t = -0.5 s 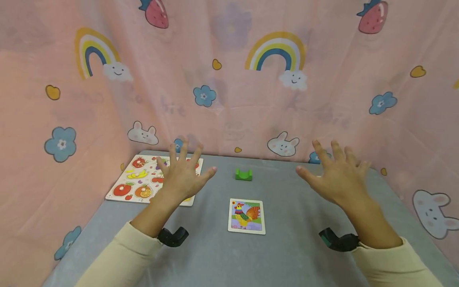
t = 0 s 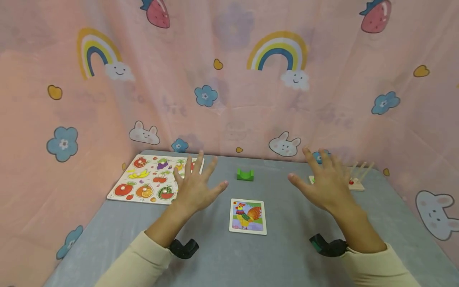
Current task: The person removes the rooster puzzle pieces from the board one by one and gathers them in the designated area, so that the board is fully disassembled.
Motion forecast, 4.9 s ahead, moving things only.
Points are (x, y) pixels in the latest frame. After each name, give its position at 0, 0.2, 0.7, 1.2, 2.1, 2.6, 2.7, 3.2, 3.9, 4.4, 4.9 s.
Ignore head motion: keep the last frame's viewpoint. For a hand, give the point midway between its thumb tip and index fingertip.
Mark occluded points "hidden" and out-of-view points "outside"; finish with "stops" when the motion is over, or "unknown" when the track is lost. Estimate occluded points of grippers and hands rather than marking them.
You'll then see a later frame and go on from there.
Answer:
left hand: (229, 169) (235, 175) (247, 192) (253, 204) (253, 218) stops
right hand: (303, 161) (299, 164) (287, 172) (280, 178) (266, 182) (253, 185) (252, 186) (246, 198) (245, 206) stops

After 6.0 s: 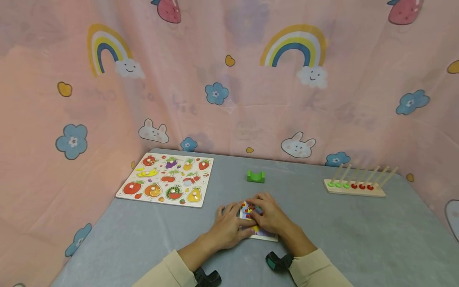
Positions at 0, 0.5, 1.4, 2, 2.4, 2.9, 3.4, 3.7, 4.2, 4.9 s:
rooster head puzzle piece: (247, 207) (249, 208) (280, 195) (309, 195) (316, 202) (312, 209) stops
right hand: (254, 206) (256, 204) (285, 193) (314, 193) (320, 198) (317, 206) (317, 207) (321, 204) (328, 188) (304, 180)

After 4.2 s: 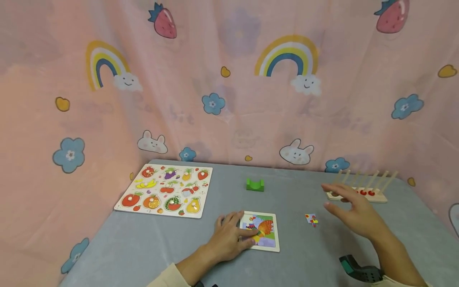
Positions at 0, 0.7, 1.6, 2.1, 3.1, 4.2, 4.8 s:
right hand: (327, 193) (302, 186) (268, 201) (263, 215) stops

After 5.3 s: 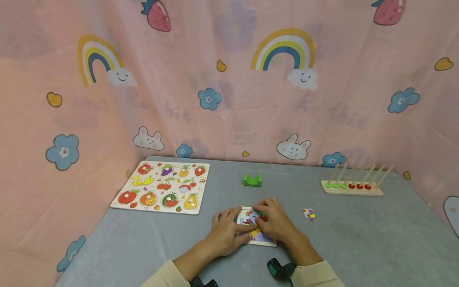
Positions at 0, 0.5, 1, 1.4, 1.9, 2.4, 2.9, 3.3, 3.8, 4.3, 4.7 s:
light blue puzzle piece: (255, 215) (257, 207) (275, 200) (296, 196) (322, 199) (334, 205) (334, 212) stops
right hand: (259, 212) (264, 205) (283, 199) (304, 196) (329, 197) (339, 202) (340, 208) (342, 207) (332, 190) (307, 187) (290, 191)

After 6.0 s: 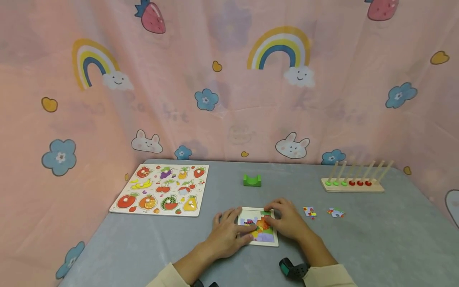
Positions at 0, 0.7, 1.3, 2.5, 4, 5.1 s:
orange and green rooster tail puzzle piece: (266, 216) (266, 216) (266, 216) (289, 198) (358, 206) (363, 217)
right hand: (270, 213) (270, 215) (272, 214) (296, 196) (361, 203) (372, 207)

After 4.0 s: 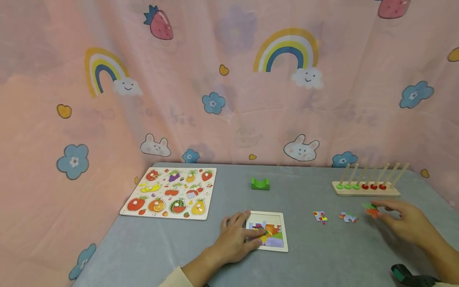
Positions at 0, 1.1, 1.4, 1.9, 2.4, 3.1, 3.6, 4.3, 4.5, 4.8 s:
orange and green rooster tail puzzle piece: (372, 210) (378, 222) stops
right hand: (376, 207) (387, 212) (380, 204) (360, 198) (344, 200) (328, 200) (312, 200) (287, 200) (276, 203) (268, 207)

